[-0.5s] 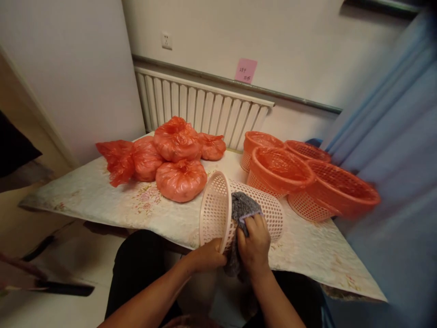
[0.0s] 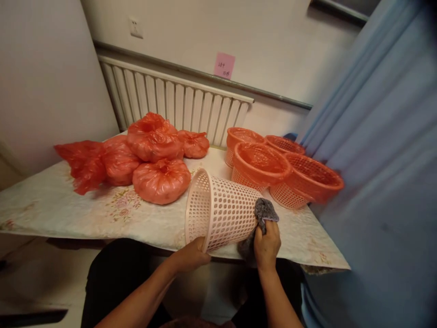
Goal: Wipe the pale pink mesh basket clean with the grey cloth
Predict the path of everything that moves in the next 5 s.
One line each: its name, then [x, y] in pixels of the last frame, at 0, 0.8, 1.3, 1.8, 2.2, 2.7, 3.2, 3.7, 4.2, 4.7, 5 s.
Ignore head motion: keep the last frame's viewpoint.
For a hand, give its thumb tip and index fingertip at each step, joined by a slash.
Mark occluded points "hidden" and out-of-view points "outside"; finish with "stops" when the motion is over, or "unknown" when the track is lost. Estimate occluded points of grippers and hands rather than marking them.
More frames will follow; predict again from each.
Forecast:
pale pink mesh basket: [223, 212] [222, 211] [223, 214] [226, 208] [228, 203] [226, 209] [228, 204] [222, 211] [224, 216] [224, 213] [229, 207]
grey cloth: [263, 221] [245, 218] [261, 218] [263, 228] [246, 251] [265, 212] [222, 220] [221, 207] [232, 217] [259, 224] [225, 216]
left hand: [207, 262]/[230, 244] [207, 264]/[227, 251] [208, 268]/[228, 254] [221, 244]/[228, 224] [217, 236]/[224, 221] [213, 250]/[223, 237] [214, 254]/[222, 243] [213, 258]/[224, 245] [224, 250]/[231, 226] [217, 255]/[231, 224] [218, 247]/[224, 233]
right hand: [261, 226]/[260, 218] [247, 199]/[243, 194] [267, 209]/[264, 202] [269, 222]/[267, 222] [256, 238]/[254, 241] [268, 222]/[264, 208] [215, 246]/[210, 229] [221, 209]/[213, 194] [238, 216]/[229, 204] [264, 229]/[259, 219] [225, 235]/[216, 218]

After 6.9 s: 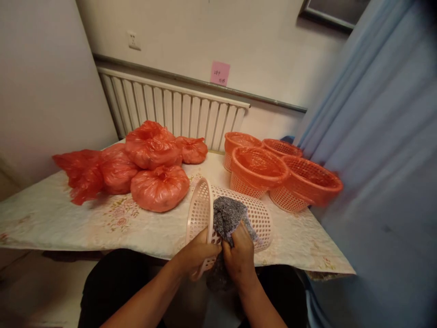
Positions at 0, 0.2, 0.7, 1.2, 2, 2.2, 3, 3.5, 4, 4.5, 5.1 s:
grey cloth: [228, 222] [233, 225] [262, 234] [224, 221] [226, 221] [226, 222] [226, 226] stops
left hand: [224, 252]/[229, 230] [225, 261]/[233, 232] [223, 266]/[234, 233] [215, 265]/[230, 245] [214, 266]/[227, 248] [219, 255]/[224, 240] [214, 264]/[225, 242] [214, 265]/[226, 244] [214, 267]/[225, 246] [213, 267]/[223, 248] [212, 266]/[223, 249]
right hand: [229, 237]/[221, 222] [238, 236]/[230, 220] [266, 239]/[261, 232] [226, 240]/[216, 223] [226, 238]/[217, 220] [225, 239]/[217, 221] [224, 245]/[214, 232] [224, 247]/[215, 233] [224, 247]/[214, 234] stops

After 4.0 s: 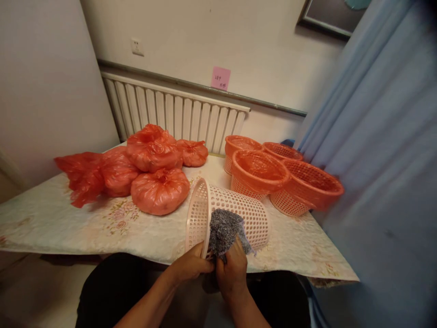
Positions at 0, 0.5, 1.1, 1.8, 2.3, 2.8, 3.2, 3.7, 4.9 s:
grey cloth: [225, 231] [226, 232] [226, 232] [225, 232] [225, 232] [249, 233] [238, 240] [231, 234] [219, 222]
left hand: [214, 272]/[225, 251] [213, 272]/[223, 253] [212, 272]/[223, 253] [211, 273]/[223, 253] [211, 272]/[224, 254] [216, 271]/[232, 244] [216, 267]/[229, 244] [217, 267]/[230, 242] [209, 269]/[224, 250]
right hand: [224, 252]/[214, 239] [224, 252]/[214, 243] [224, 253]/[213, 241] [223, 254]/[213, 241] [223, 251]/[213, 241] [258, 229]/[252, 222] [239, 255]/[232, 249] [241, 214]/[234, 201] [222, 223]/[213, 211]

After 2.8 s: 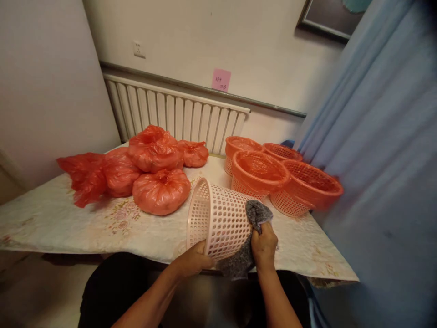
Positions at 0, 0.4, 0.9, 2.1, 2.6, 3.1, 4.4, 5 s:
grey cloth: [250, 232] [239, 239] [232, 233] [220, 222] [225, 224] [258, 232] [259, 233] [246, 236]
left hand: [218, 270]/[233, 243] [218, 266]/[230, 244] [218, 265]/[231, 241] [210, 268]/[225, 249] [218, 256]/[225, 234] [221, 265]/[234, 230] [212, 280]/[237, 251] [214, 276]/[235, 246]
right hand: [258, 228]/[253, 221] [240, 254]/[233, 249] [242, 213]/[235, 201] [223, 222]/[214, 211] [225, 234]/[216, 220] [265, 226]/[260, 217] [257, 241]/[253, 235] [256, 211]/[252, 205]

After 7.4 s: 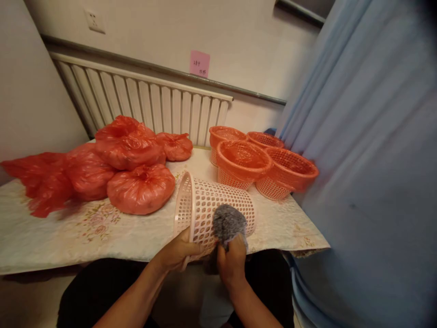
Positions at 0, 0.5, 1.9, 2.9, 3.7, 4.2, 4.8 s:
pale pink mesh basket: [212, 213] [208, 214] [207, 215] [193, 201] [191, 202] [189, 201] [195, 202]
grey cloth: [229, 225] [225, 229] [236, 229] [231, 225] [187, 210] [189, 209] [191, 208]
left hand: [209, 250]/[216, 230] [208, 257]/[218, 230] [198, 272]/[215, 242] [187, 227]/[205, 205] [181, 236]/[197, 214] [183, 242]/[200, 218] [183, 242]/[199, 219]
right hand: [225, 242]/[219, 234] [234, 204]/[228, 193] [247, 205]/[245, 203] [240, 210]/[239, 207] [193, 200]/[187, 190] unknown

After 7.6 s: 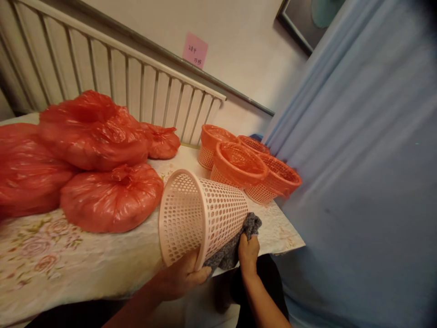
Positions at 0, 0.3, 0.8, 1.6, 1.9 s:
grey cloth: [238, 241] [231, 221] [239, 227] [222, 227] [210, 239]
left hand: [211, 270]/[223, 243] [209, 273]/[220, 245] [206, 271]/[219, 245] [201, 271]/[218, 246] [198, 270]/[213, 252]
right hand: [246, 232]/[242, 234] [228, 225]/[224, 219] [249, 194]/[245, 191] [224, 239]/[219, 223] [206, 258]/[204, 236]

